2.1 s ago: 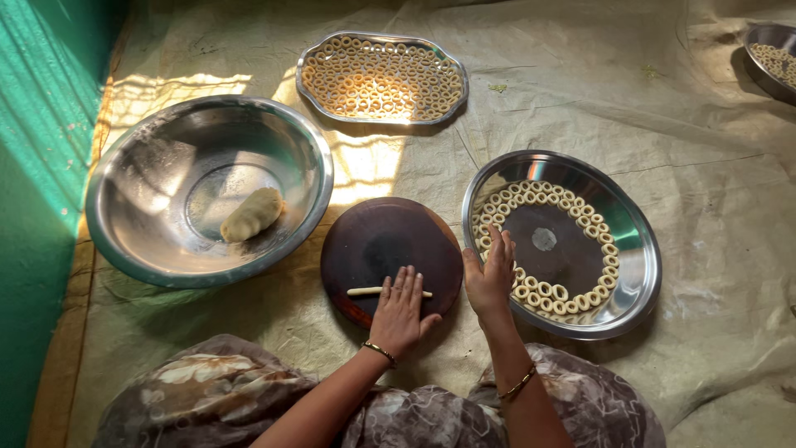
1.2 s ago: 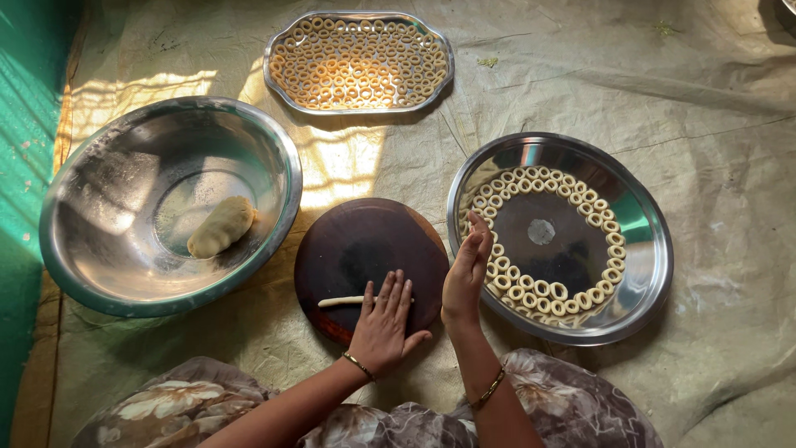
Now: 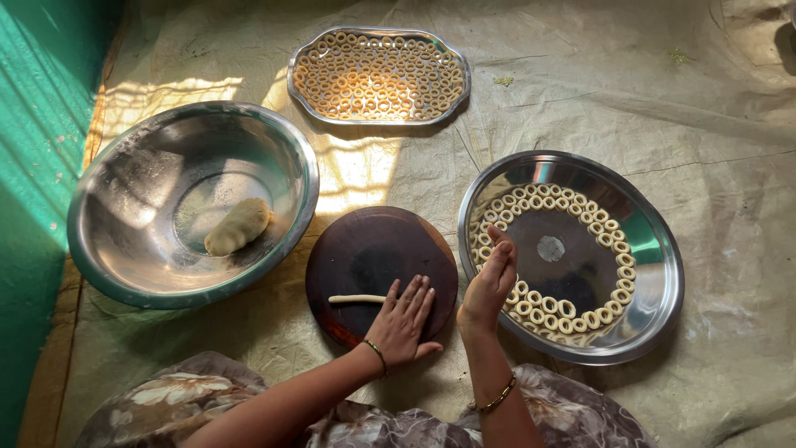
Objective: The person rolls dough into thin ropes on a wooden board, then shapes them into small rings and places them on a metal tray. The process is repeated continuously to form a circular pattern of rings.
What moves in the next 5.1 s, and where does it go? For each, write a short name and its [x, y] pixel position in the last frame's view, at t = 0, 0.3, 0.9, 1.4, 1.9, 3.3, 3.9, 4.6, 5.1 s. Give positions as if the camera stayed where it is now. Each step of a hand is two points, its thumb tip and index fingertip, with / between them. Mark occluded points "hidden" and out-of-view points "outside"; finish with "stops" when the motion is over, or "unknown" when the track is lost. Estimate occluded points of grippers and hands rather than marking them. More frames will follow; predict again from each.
thin dough rope: [377, 299] [383, 311] [378, 252] [387, 294] [394, 311] [392, 312] [395, 266] [390, 313] [385, 284]
left hand: [443, 345]/[429, 287] [432, 370]/[419, 312] [428, 221]/[403, 181] [438, 314]/[413, 261] [427, 352]/[407, 296] [415, 331]/[395, 280] [421, 238]/[405, 199] [410, 348]/[404, 293] [390, 263]/[378, 224]
right hand: [508, 246]/[490, 228] [502, 245]/[479, 236] [497, 239]/[471, 232] [490, 241]/[464, 237] [488, 245]/[466, 239] [470, 250]/[449, 248] [475, 248]/[457, 244] [468, 249]/[457, 242] [462, 245]/[453, 239]

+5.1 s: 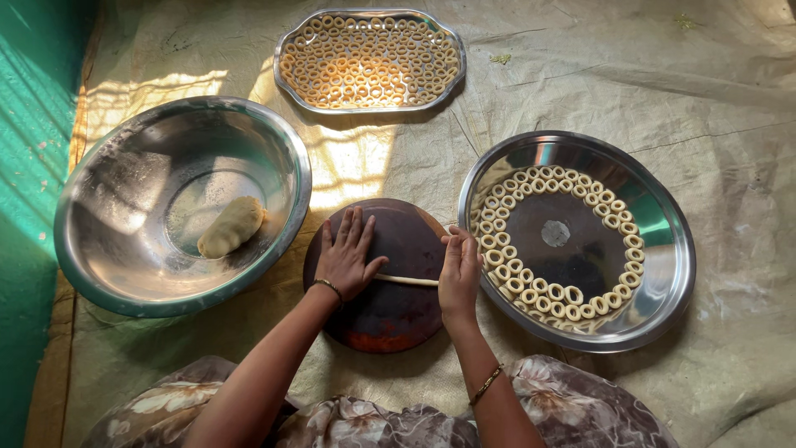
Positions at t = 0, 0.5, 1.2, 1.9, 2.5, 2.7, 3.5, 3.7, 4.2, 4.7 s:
thin dough rope: [381, 277] [377, 274] [380, 305] [376, 271] [374, 313] [372, 289] [373, 308] [378, 313] [374, 268] [373, 292]
left hand: [385, 256]/[369, 216] [384, 255]/[364, 212] [415, 323]/[392, 269] [404, 255]/[383, 208] [374, 317]/[347, 269] [366, 267]/[346, 227] [377, 319]/[357, 266] [390, 338]/[362, 279] [402, 236]/[375, 195] [407, 287]/[382, 237]

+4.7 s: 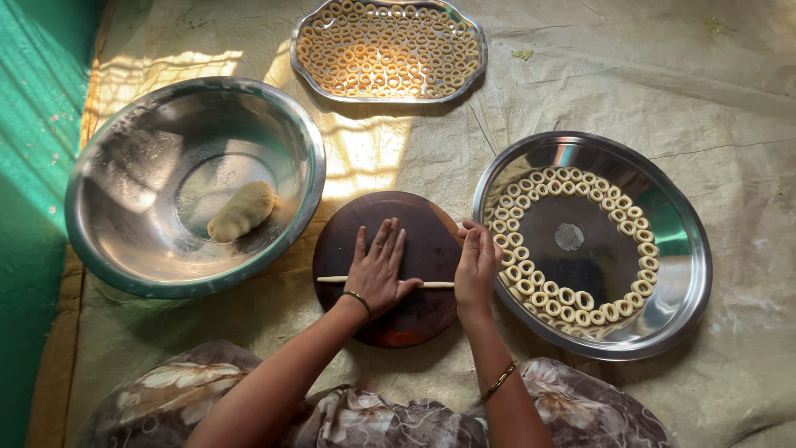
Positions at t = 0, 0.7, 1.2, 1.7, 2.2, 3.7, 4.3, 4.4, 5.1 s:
thin dough rope: [387, 283] [385, 276] [384, 257] [383, 283] [392, 267] [386, 274] [387, 279] [390, 268] [388, 289]
left hand: [421, 280]/[399, 228] [379, 265]/[364, 222] [385, 231]/[371, 193] [354, 295]/[349, 264] [352, 274]/[345, 254] [402, 309]/[378, 258] [411, 324]/[387, 271] [409, 299]/[386, 254] [403, 343]/[376, 291]
right hand: [475, 229]/[462, 224] [469, 237]/[458, 233] [460, 240]/[451, 236] [431, 290]/[432, 277] [455, 267]/[438, 250] [434, 258]/[440, 241] [429, 253]/[438, 243] [428, 254]/[437, 242] [425, 256]/[443, 227]

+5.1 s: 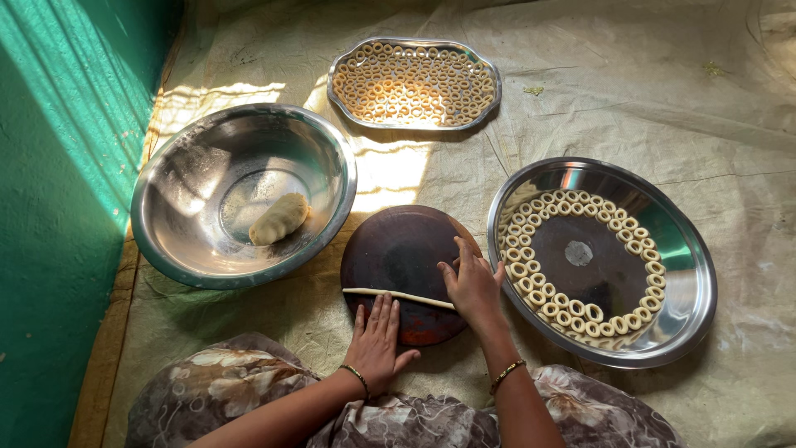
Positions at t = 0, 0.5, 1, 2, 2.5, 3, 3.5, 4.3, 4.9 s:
thin dough rope: [405, 296] [409, 270] [407, 294] [406, 298] [409, 266] [411, 295] [411, 266] [412, 266] [402, 291]
left hand: [418, 349]/[394, 298] [424, 293]/[401, 251] [423, 362]/[406, 304] [419, 358]/[396, 305] [418, 275]/[393, 235] [417, 348]/[394, 296] [402, 284]/[376, 243] [408, 277]/[384, 237] [360, 297]/[359, 266]
right hand: [441, 265]/[459, 239] [440, 264]/[455, 244] [441, 260]/[447, 254] [437, 264]/[445, 256] [433, 268]/[443, 256] [425, 287]/[435, 264] [425, 283]/[437, 261] [423, 285]/[436, 260] [440, 304]/[440, 280]

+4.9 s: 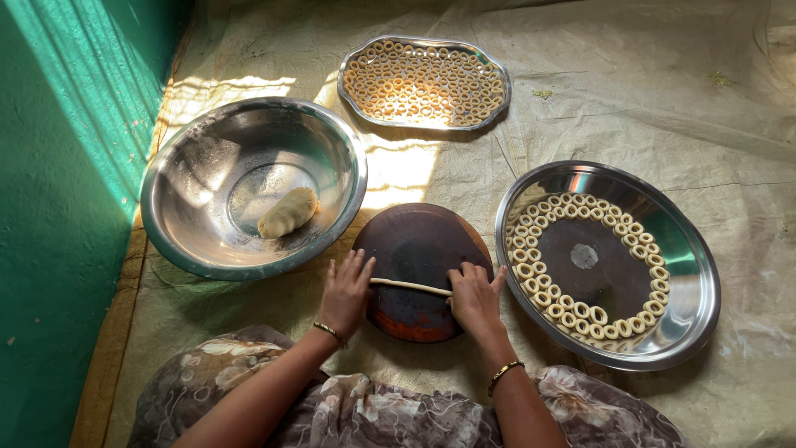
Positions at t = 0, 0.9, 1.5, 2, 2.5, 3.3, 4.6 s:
thin dough rope: [412, 285] [428, 275] [420, 297] [427, 284] [431, 267] [433, 281] [428, 285]
left hand: [370, 290]/[370, 259] [425, 268]/[407, 226] [422, 303]/[408, 256] [430, 279]/[421, 235] [437, 238]/[423, 198] [417, 257]/[406, 220] [436, 271]/[426, 228]
right hand: [450, 299]/[450, 276] [457, 277]/[468, 258] [449, 275]/[459, 257] [446, 274]/[458, 256] [446, 277]/[457, 259] [444, 284]/[458, 257] [458, 275]/[470, 254]

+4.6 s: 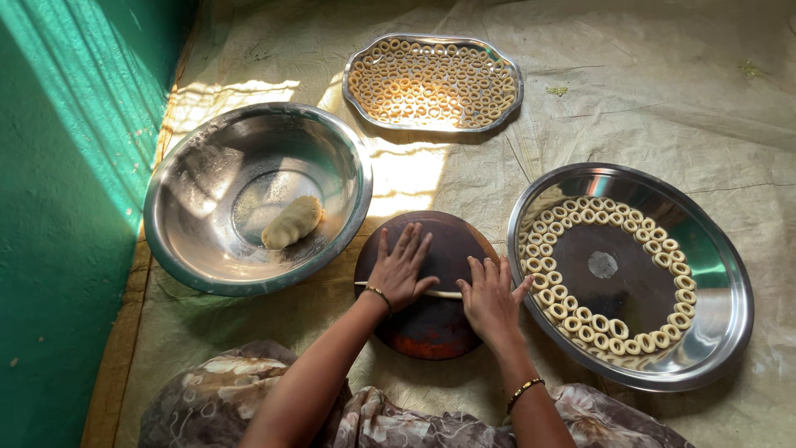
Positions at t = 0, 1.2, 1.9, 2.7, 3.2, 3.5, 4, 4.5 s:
thin dough rope: [430, 292] [433, 301] [411, 284] [410, 310] [412, 275] [419, 286] [422, 310] [413, 289]
left hand: [438, 278]/[427, 233] [392, 304]/[391, 284] [441, 285]/[421, 239] [511, 345]/[494, 288] [509, 256]/[492, 206] [515, 287]/[497, 237] [515, 346]/[502, 294] [496, 269]/[466, 227]
right hand: [461, 282]/[474, 259] [485, 314]/[489, 300] [503, 261]/[516, 245] [518, 241]/[550, 223] [565, 244]/[592, 231] stops

